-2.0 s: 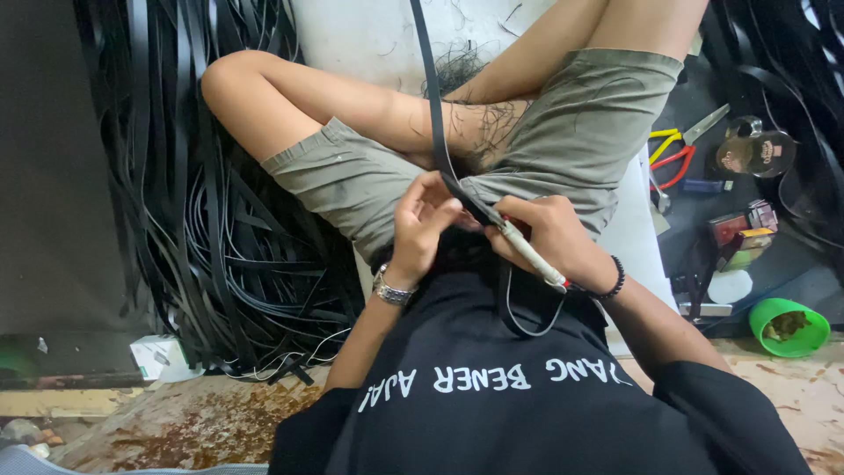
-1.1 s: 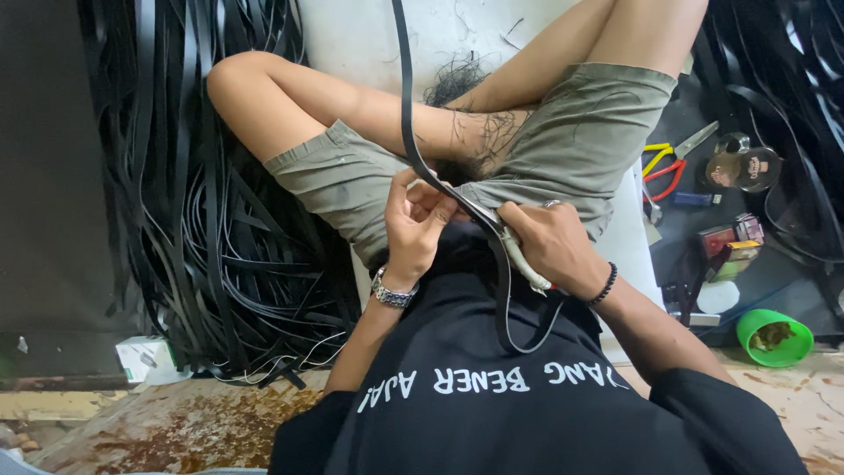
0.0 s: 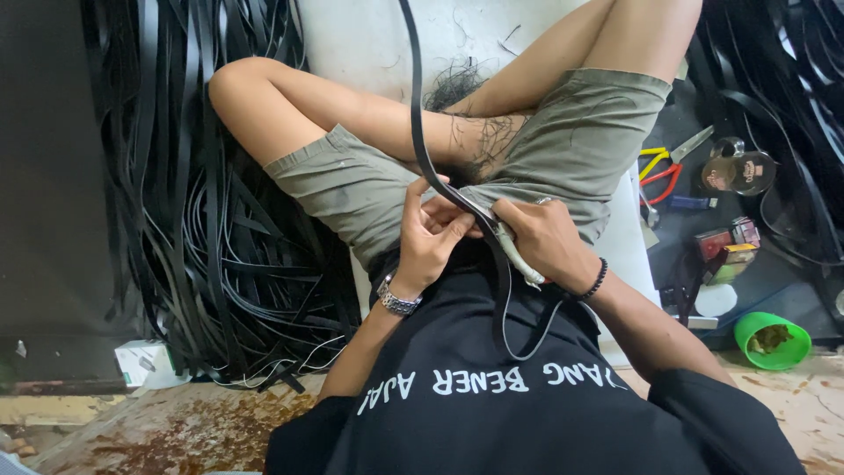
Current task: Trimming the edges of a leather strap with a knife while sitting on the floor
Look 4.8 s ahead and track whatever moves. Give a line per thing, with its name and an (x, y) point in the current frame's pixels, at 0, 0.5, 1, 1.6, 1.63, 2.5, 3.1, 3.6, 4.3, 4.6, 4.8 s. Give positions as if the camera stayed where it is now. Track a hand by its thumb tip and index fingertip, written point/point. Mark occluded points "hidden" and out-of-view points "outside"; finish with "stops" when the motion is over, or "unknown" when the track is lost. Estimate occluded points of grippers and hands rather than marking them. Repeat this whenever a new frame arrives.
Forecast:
long black leather strap: (454, 197) (458, 198) (455, 193) (442, 187) (441, 184) (395, 152) (377, 111) (390, 80) (401, 81) (414, 85) (419, 87)
scissors with red and white handles: (505, 240) (519, 242) (516, 240) (498, 234) (495, 231) (475, 204) (450, 155) (449, 113) (455, 95) (472, 92) (471, 91)
left hand: (470, 217)/(446, 178) (440, 188)/(428, 151) (432, 183)/(402, 149) (447, 197)/(416, 157) (451, 198)/(419, 157) (395, 153)/(354, 108) (376, 113)/(324, 79) (395, 86)/(354, 57) (420, 87)/(384, 58) (427, 96)/(395, 62) (422, 96)/(394, 57)
right hand: (505, 221)/(506, 226) (490, 234)/(500, 231) (500, 232)/(503, 219) (488, 226)/(499, 220) (487, 226)/(498, 220) (462, 206)/(473, 194) (437, 151)/(448, 142) (437, 107)/(445, 97) (447, 80)/(454, 83) (451, 90)/(457, 92) (438, 90)/(451, 96)

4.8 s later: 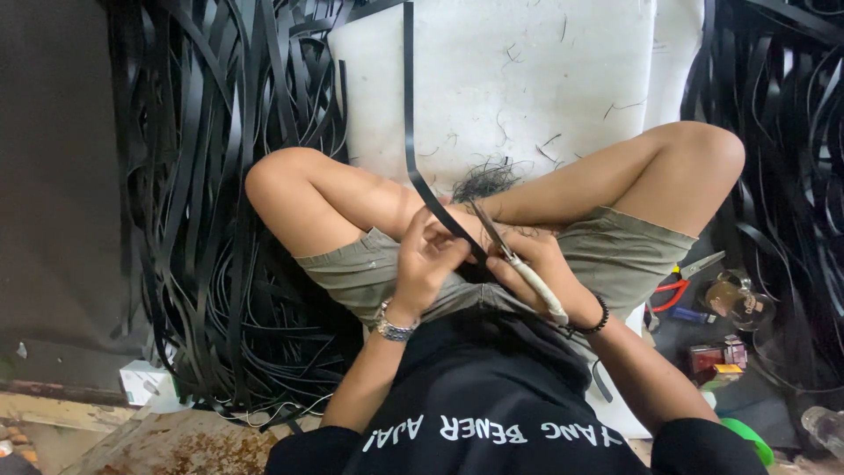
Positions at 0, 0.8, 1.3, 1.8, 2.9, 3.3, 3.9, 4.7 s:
long black leather strap: (466, 240) (456, 238) (454, 239) (455, 245) (421, 227) (417, 238) (409, 262) (390, 290)
scissors with red and white handles: (517, 265) (499, 275) (494, 273) (486, 263) (469, 251) (455, 254) (440, 265) (433, 304)
left hand: (466, 243)/(443, 197) (439, 229)/(415, 192) (448, 239)/(423, 197) (448, 242)/(431, 202) (397, 212)/(365, 178) (395, 227)/(365, 188) (388, 251)/(361, 216) (353, 267)/(341, 241)
right hand: (485, 257)/(496, 262) (487, 261)/(488, 252) (492, 255)/(484, 250) (455, 263)/(465, 268) (465, 246)/(469, 240) (450, 244)/(455, 239) (434, 255)/(434, 253) (405, 304)/(418, 303)

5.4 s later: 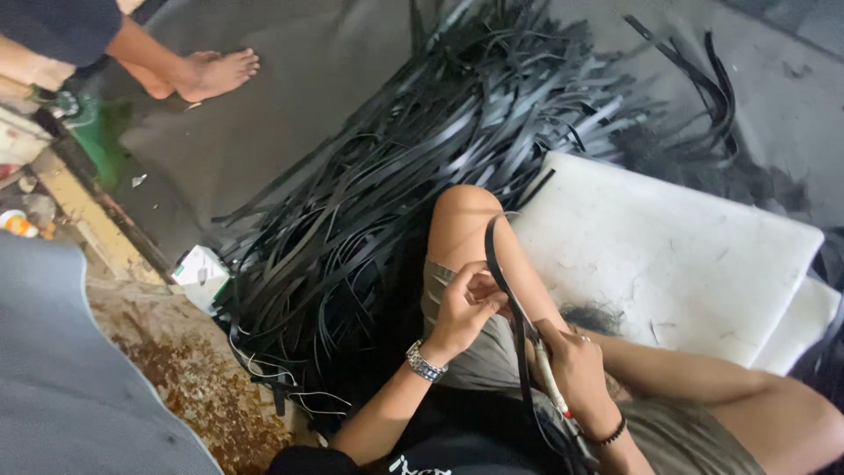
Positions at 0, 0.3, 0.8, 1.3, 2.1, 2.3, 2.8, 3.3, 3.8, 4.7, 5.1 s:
long black leather strap: (518, 323) (522, 323) (530, 322) (541, 329) (552, 343) (561, 342) (541, 337) (536, 346) (533, 355) (531, 359) (540, 359)
scissors with red and white handles: (543, 362) (545, 359) (550, 351) (557, 354) (584, 338) (573, 347) (556, 336) (556, 338) (557, 335) (555, 333) (570, 325)
left hand: (506, 296)/(497, 273) (508, 296)/(497, 272) (518, 301)/(504, 260) (531, 303)/(512, 261) (532, 268)/(515, 224) (524, 260)/(514, 225) (527, 276)/(511, 234) (526, 273)/(516, 244) (528, 276)/(513, 236) (540, 294)/(525, 256) (542, 289)/(536, 256)
right hand: (530, 341)/(536, 336) (538, 345)/(543, 335) (536, 340)/(541, 325) (549, 340)/(557, 336) (556, 325)/(559, 331) (557, 332)/(565, 324) (545, 327)/(555, 323) (541, 328)/(553, 324) (545, 326)/(556, 318) (549, 320)/(556, 319) (550, 309)/(552, 309)

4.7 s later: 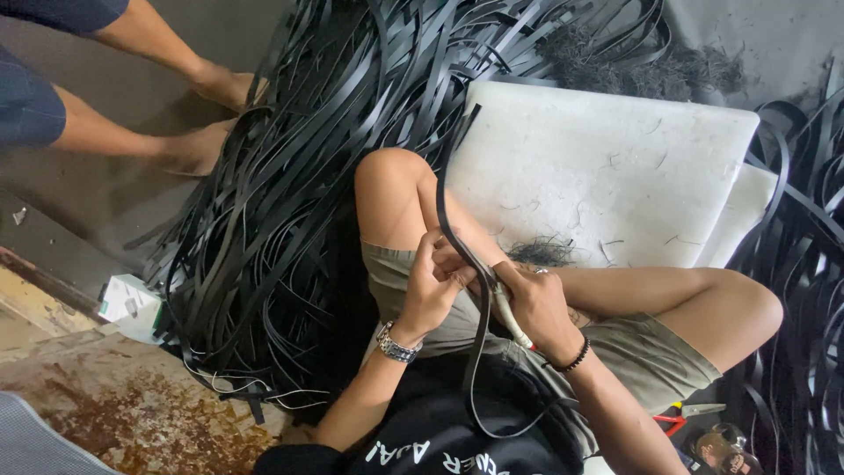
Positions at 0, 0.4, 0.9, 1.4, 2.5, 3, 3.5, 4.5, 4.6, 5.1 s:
long black leather strap: (480, 340) (487, 342) (484, 347) (482, 351) (487, 358) (472, 357) (471, 360) (465, 361) (463, 363) (458, 368)
scissors with red and white handles: (501, 302) (512, 298) (516, 309) (505, 306) (531, 291) (506, 303) (502, 298) (503, 298) (505, 297) (534, 295)
left hand: (478, 270)/(456, 229) (477, 267)/(465, 231) (453, 238)/(436, 199) (473, 257)/(457, 219) (460, 242)/(447, 207) (468, 251)/(456, 219) (477, 262)/(467, 225) (481, 272)/(474, 237) (485, 275)/(481, 240) (485, 274)/(481, 234)
right hand: (493, 290)/(500, 288) (490, 285)/(492, 285) (498, 301)/(503, 292) (497, 294)/(506, 288) (507, 277)/(508, 280) (498, 296)/(507, 288) (502, 281)/(497, 273) (490, 287)/(498, 275) (493, 286)/(501, 275) (510, 277)/(505, 289)

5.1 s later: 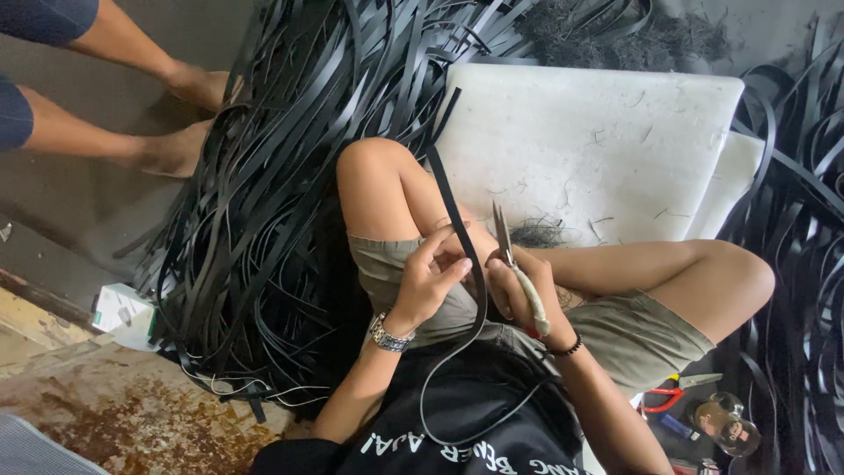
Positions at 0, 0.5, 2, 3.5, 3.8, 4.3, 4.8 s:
long black leather strap: (448, 356) (454, 365) (427, 364) (419, 368) (400, 373) (398, 411) (398, 433)
scissors with red and white handles: (521, 278) (511, 293) (500, 291) (523, 275) (521, 287) (525, 314) (515, 327)
left hand: (470, 260)/(464, 220) (457, 236)/(448, 203) (477, 263)/(465, 218) (480, 281)/(476, 231) (485, 275)/(484, 239) (484, 284)/(495, 257) (477, 273)/(477, 259)
right hand: (496, 261)/(492, 274) (482, 286)/(490, 288) (496, 271)/(492, 264) (499, 261)/(503, 261) (499, 273)/(502, 276) (499, 300)/(510, 306) (498, 318)/(508, 310)

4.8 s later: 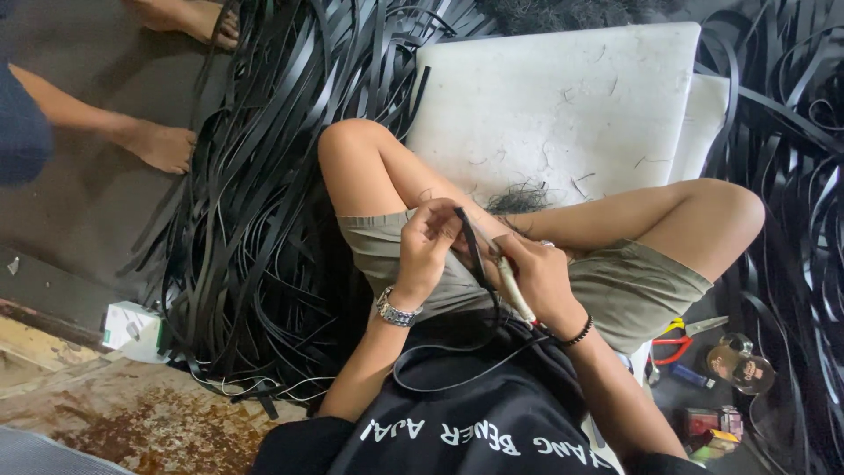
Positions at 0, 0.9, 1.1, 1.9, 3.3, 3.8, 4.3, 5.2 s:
long black leather strap: (400, 380) (414, 360) (433, 345) (425, 298) hidden hidden hidden hidden
scissors with red and white handles: (508, 276) (533, 229) (577, 187) (606, 163) stops
left hand: (459, 216)/(458, 206) (462, 200)/(460, 192) (454, 165)/(456, 160) (237, 92)/(234, 89) (437, 174)/(439, 154) (512, 192)/(514, 176) (517, 188)/(516, 177) (564, 199)/(565, 185)
right hand: (488, 265)/(495, 254) (535, 222)/(537, 210) (588, 190)/(594, 170) (554, 354)/(537, 358) (613, 201)/(629, 189) (638, 192)/(643, 187) (718, 126)/(743, 111) (589, 131)/(585, 103)

